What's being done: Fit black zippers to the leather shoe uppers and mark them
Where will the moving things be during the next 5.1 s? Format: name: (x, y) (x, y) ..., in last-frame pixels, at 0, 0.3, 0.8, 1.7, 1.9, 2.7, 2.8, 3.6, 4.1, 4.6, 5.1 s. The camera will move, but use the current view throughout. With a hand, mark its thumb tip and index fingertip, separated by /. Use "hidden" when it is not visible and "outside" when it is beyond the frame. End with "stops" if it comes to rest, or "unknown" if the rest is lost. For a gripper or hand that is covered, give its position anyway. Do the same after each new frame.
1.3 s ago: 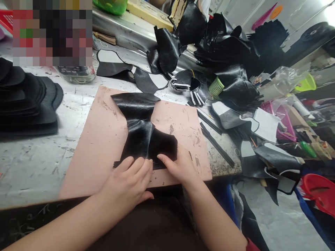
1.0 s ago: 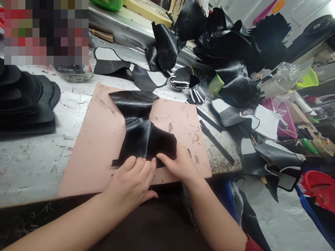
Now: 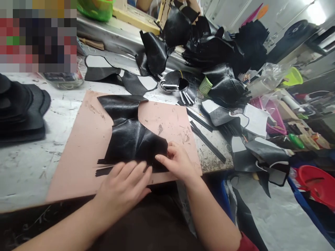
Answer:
black leather shoe upper: (132, 131) (128, 136) (130, 137) (131, 139) (131, 139) (133, 141) (133, 140) (143, 132) stops
black zipper: (137, 168) (131, 177) (128, 176) (125, 178) (124, 176) (121, 178) (121, 178) (147, 168) (158, 168) (154, 168) (151, 168)
white marking pen: (196, 115) (196, 115) (196, 115) (196, 115) (196, 115) (196, 115) (196, 115) hidden hidden (212, 139) (183, 178)
left hand: (146, 184)/(152, 172) (139, 170)/(140, 164) (146, 172)/(144, 164) (152, 175)/(144, 163) (150, 175)/(143, 161) (159, 179)/(153, 171) (160, 179)/(154, 171) (153, 193)/(156, 186) (146, 187)/(153, 184) (154, 182)/(155, 185) (154, 185)/(156, 186)
right hand: (157, 155)/(161, 160) (150, 167)/(149, 166) (153, 171)/(150, 170) (157, 169)/(157, 176) (158, 170)/(160, 172) (157, 172)/(160, 180) (157, 172)/(160, 180) (172, 154)/(167, 140) (195, 110)/(197, 108) (197, 134)/(198, 135) (173, 170)/(168, 173)

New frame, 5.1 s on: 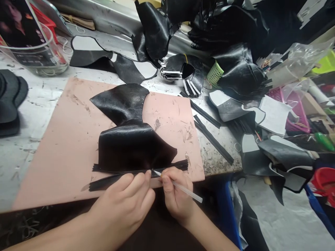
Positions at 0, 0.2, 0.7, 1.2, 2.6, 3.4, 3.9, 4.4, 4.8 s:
black zipper: (141, 172) (141, 172) (142, 172) (142, 172) (142, 172) (142, 172) (142, 172) (144, 173) (163, 174)
white marking pen: (179, 187) (180, 187) (179, 189) (179, 191) (178, 193) (177, 193) (178, 194) (210, 170) hidden
left hand: (142, 195)/(146, 194) (142, 194)/(145, 194) (144, 195)/(146, 194) (145, 196)/(145, 194) (144, 196)/(145, 194) (142, 196)/(144, 194) (143, 197)/(144, 194) (142, 195)/(142, 199) (100, 158)/(100, 141)
right hand: (166, 178)/(160, 181) (166, 179)/(161, 183) (166, 181)/(161, 185) (165, 181)/(160, 186) (164, 183)/(159, 188) (165, 182)/(159, 188) (165, 182)/(160, 188) (202, 157)/(195, 165) (113, 190)/(107, 188)

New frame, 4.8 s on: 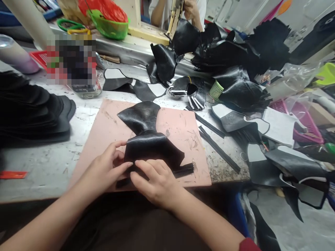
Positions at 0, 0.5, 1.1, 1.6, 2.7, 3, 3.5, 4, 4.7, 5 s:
black leather shoe upper: (148, 139) (137, 176) (139, 161) (136, 203) (153, 194) (153, 195) (152, 195) (146, 195) (144, 198) (146, 195)
black zipper: (175, 172) outside outside (68, 129) (132, 155) (133, 155) (137, 155) (136, 157) (140, 162) (141, 159)
left hand: (128, 157)/(127, 145) (104, 209)/(109, 182) outside (68, 137)/(71, 130) (122, 172)/(132, 162) (123, 176)/(131, 164) (127, 175)/(131, 165) (128, 180)/(129, 170) (129, 191)/(129, 188) (130, 190)/(128, 190)
right hand: (139, 180)/(135, 178) (240, 160)/(248, 169) (110, 139)/(105, 129) (87, 201)/(92, 193) (132, 173)/(139, 180) (133, 172)/(139, 180) (136, 175)/(141, 181) (137, 180)/(143, 191) (137, 188)/(144, 200) (143, 189)/(151, 199)

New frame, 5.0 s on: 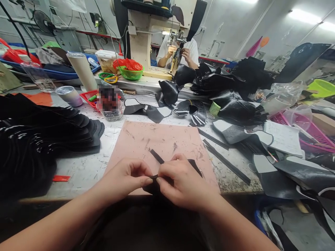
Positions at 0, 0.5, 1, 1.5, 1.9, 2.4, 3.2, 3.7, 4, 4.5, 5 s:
black leather shoe upper: (161, 195) (162, 196) (160, 191) (161, 192) (164, 195) (169, 191) (173, 191) stops
black zipper: (159, 158) (162, 156) (162, 155) (163, 158) (163, 159) (169, 162) (176, 156) (180, 158) (183, 158) (182, 159) (181, 161)
left hand: (152, 180)/(151, 181) (155, 179)/(155, 183) (152, 177)/(159, 179) (156, 179)/(159, 185) (161, 178)/(162, 183) (165, 176)/(169, 179) (169, 179)/(167, 182) (174, 174)/(174, 174) (173, 175)/(173, 176) (177, 174)/(176, 173) (175, 172)/(169, 177)
right hand: (161, 180)/(167, 187) (162, 179)/(163, 183) (163, 174)/(170, 181) (167, 176)/(168, 180) (169, 175)/(170, 180) (174, 171)/(174, 177) (176, 173)/(178, 177) (180, 172)/(184, 176) (180, 174)/(184, 174) (180, 172)/(184, 175) (183, 173)/(186, 175)

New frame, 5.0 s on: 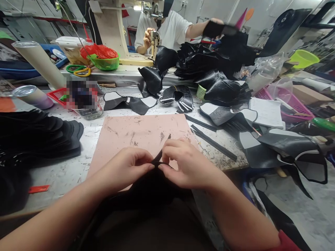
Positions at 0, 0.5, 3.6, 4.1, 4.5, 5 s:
white marking pen: hidden hidden hidden hidden (196, 132) (149, 151)
black zipper: (214, 143) (214, 143) (214, 143) (214, 143) (205, 128) (152, 155)

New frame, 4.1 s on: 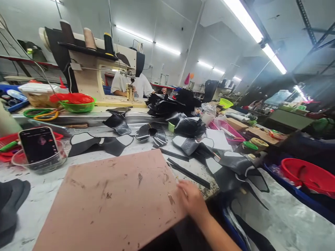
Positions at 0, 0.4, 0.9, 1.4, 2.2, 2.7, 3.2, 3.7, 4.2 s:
white marking pen: hidden (177, 168) (130, 204) (131, 205) (179, 178) stops
black zipper: (188, 174) (184, 163) (135, 211) (133, 216) (136, 219) (134, 222) (129, 222) (129, 225) outside
black leather shoe upper: (102, 143) (102, 143) (103, 145) (103, 146) (103, 146) (103, 146) (106, 132) (114, 183) (121, 193)
right hand: (181, 189)/(175, 186) (189, 166)/(184, 164) (129, 213)/(121, 217) (139, 205)/(129, 205) (169, 193)/(163, 192) (143, 232)/(129, 224) (136, 221)/(125, 213) (113, 193)/(110, 198) (106, 231)/(109, 224)

